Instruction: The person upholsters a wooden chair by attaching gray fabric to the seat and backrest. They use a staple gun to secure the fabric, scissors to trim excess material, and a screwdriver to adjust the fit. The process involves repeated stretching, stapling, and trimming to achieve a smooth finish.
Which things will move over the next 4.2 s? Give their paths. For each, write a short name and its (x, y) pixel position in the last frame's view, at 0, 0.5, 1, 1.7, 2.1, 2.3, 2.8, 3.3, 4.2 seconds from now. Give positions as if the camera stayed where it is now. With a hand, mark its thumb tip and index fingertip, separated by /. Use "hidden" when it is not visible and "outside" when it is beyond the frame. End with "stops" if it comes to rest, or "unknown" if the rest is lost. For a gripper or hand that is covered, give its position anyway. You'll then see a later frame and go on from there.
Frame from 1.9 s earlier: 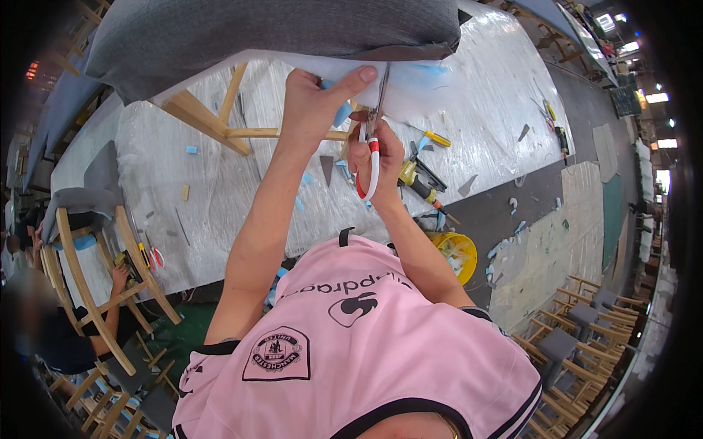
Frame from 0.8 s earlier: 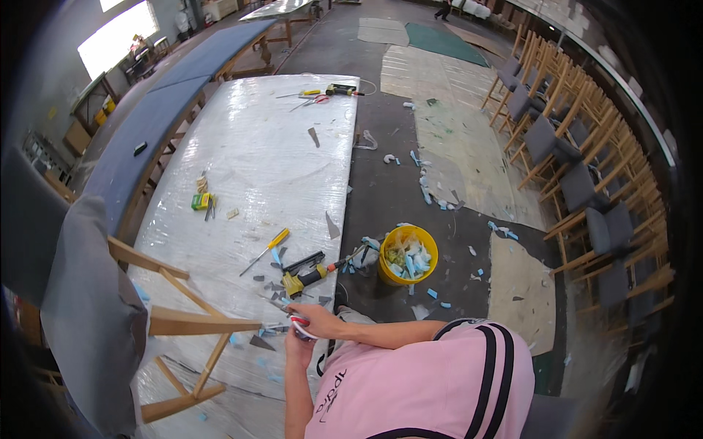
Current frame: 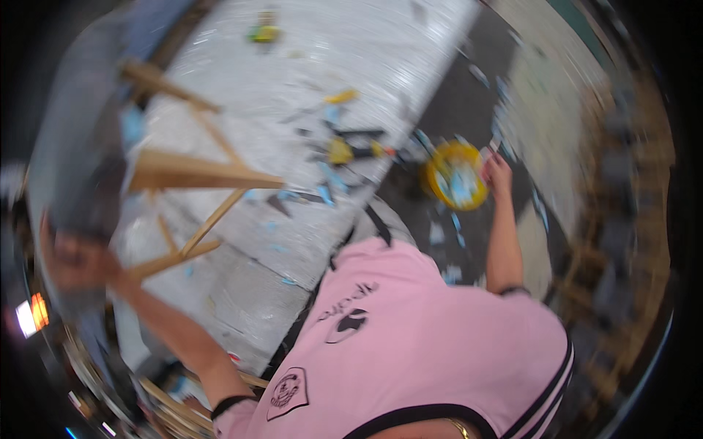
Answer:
wooden chair with gray upholstery: (88, 154) (54, 187) (51, 195) (46, 194) (44, 194) (45, 190) (45, 189) (38, 171) (28, 162)
red and white scissors: (491, 154) outside outside outside outside outside (115, 9) (98, 42) (324, 109)
left hand: (52, 234)/(47, 210) (66, 111)/(43, 116) (56, 99)/(39, 106) unknown
right hand: (488, 156)/(489, 151) (272, 4)/outside (163, 16)/outside (120, 24)/(142, 1) (119, 22)/outside (110, 24)/outside (110, 34)/(136, 9) (88, 66)/(88, 27) (314, 122)/(317, 110)

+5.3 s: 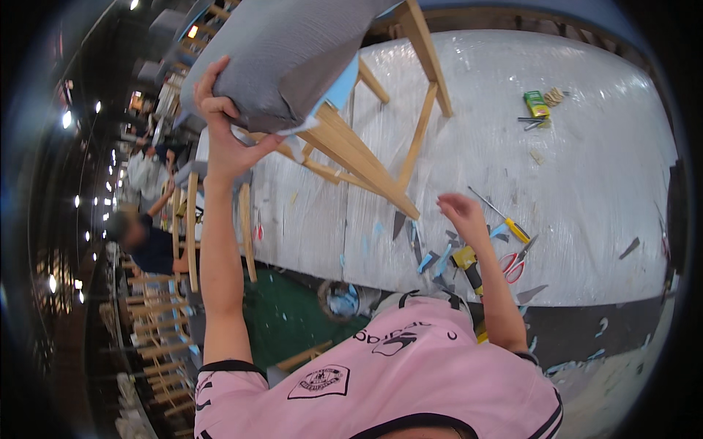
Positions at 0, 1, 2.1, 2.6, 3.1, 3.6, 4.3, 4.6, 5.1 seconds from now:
wooden chair with gray upholstery: (297, 60) (269, 114) (261, 128) (277, 115) (296, 123) (297, 75) (242, 95) (253, 101) (280, 100)
red and white scissors: (516, 261) (516, 261) (516, 261) hidden hidden hidden (520, 256) (519, 255) (483, 257)
left hand: (283, 128)/(232, 108) (310, 194)/(321, 180) (272, 188)/(318, 213) (276, 206)/(306, 221) (327, 207)/(339, 212) (259, 179)/(234, 165) (293, 160)/(240, 137) (307, 168)/(239, 153) (411, 151)/(396, 124)
right hand: (443, 206)/(440, 200) (391, 201)/(388, 200) (315, 126)/(348, 155) (328, 173)/(345, 195) (350, 186)/(362, 206) (380, 178)/(388, 193) (515, 259)/(526, 254) (526, 246)/(522, 247) (479, 266)/(480, 242)

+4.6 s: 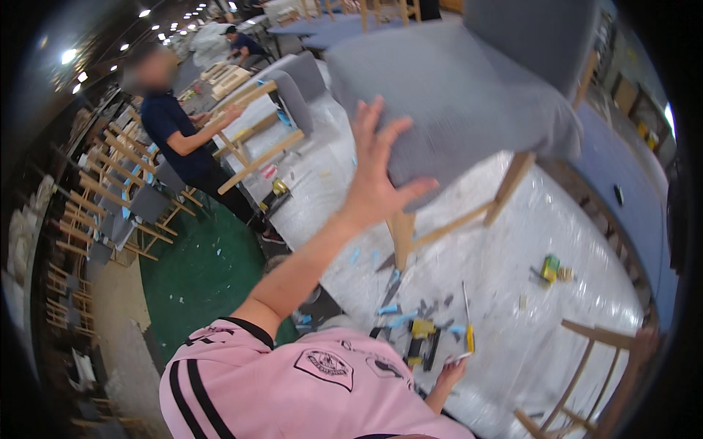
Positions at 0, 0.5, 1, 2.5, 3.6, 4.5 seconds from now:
wooden chair with gray upholstery: (456, 110) (471, 131) (445, 153) (467, 146) (461, 146) (499, 133)
red and white scissors: (457, 359) (452, 341) (417, 315) (443, 283) (434, 322) (453, 353)
left hand: (434, 187)/(409, 128) (507, 244)/(524, 225) (473, 219)/(488, 195) (482, 232)/(489, 218) (486, 215)/(482, 185) (515, 149)/(536, 131)
right hand: (465, 356)/(461, 355) (443, 344)/(452, 329) (402, 308)/(435, 296) (435, 263)/(461, 254) (428, 306)/(441, 307) (497, 202)/(503, 186)

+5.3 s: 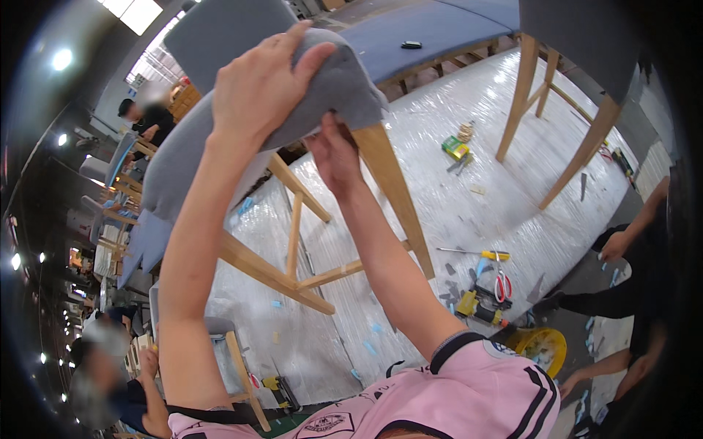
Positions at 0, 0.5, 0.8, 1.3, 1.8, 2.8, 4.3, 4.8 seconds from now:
wooden chair with gray upholstery: (280, 115) (276, 113) (264, 127) (251, 146) (251, 146) (242, 142) (263, 155) (258, 278)
yellow and black pneumatic staple gun: (481, 307) (481, 307) (481, 307) (480, 305) (466, 299) (380, 238) (474, 290) (477, 318)
left hand: (329, 51)/(302, 16) (306, 113)/(299, 34) (300, 107)/(297, 39) (324, 99)/(310, 32) (324, 100)/(305, 44) (328, 104)/(320, 40) (311, 146)/(295, 75) (240, 335)/(212, 332)
right hand: (325, 115)/(324, 96) (313, 121)/(302, 107) (316, 206)/(300, 197) (481, 301)/(472, 307) (489, 292)/(470, 300) (371, 209)/(378, 191) (454, 256)/(473, 242) (471, 319)/(466, 324)

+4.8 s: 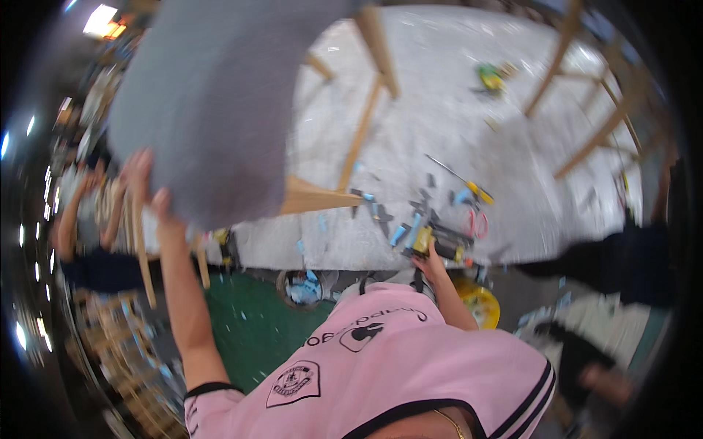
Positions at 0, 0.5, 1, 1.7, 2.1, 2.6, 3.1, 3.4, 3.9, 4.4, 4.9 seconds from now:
wooden chair with gray upholstery: (225, 110) (236, 115) (279, 134) (251, 163) (253, 164) (246, 160) (262, 145) (265, 148) (251, 132) (248, 80) (276, 69)
red and white scissors: (477, 222) (472, 216) (418, 214) (334, 206) (385, 185) (416, 195) (433, 202) stops
yellow and black pneumatic staple gun: (437, 243) (430, 255) stops
left hand: (190, 171)/(159, 163) (266, 185)/(170, 182) (266, 180)/(164, 176) (266, 188)/(162, 176) (284, 190)/(239, 182) (261, 201)/(255, 183) (243, 192)/(196, 154) (250, 172)/(173, 87) (249, 172)/(192, 84) (250, 191)/(223, 197) (300, 132)/(271, 129)
right hand: (430, 240)/(424, 242) (469, 214)/(483, 205) (404, 200)/(395, 164) (310, 212)/(289, 171) (369, 192)/(365, 165) (364, 180)/(359, 172) (294, 180)/(294, 173) (265, 170)/(255, 162) (243, 173)/(229, 153) (259, 132)/(258, 116) (298, 116)/(300, 116)

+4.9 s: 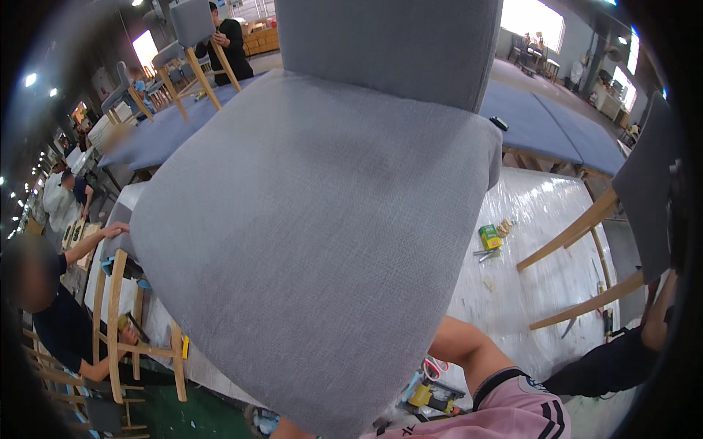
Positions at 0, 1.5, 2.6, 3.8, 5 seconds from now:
wooden chair with gray upholstery: (319, 230) (316, 254) (283, 267) (397, 338) (354, 403)
red and white scissors: (435, 365) hidden hidden (443, 338) (417, 317)
yellow and black pneumatic staple gun: (434, 397) (455, 379) (429, 368) (462, 413) (462, 413)
left hand: (326, 300)/(293, 288) (305, 300)/(272, 287) (276, 349)/(240, 337) (355, 385)/(352, 361) (372, 390)/(369, 370)
right hand: (335, 290)/(333, 286) (434, 395)/(435, 365) (408, 387)/(407, 366) (447, 352)/(440, 335) (450, 377)/(404, 322)

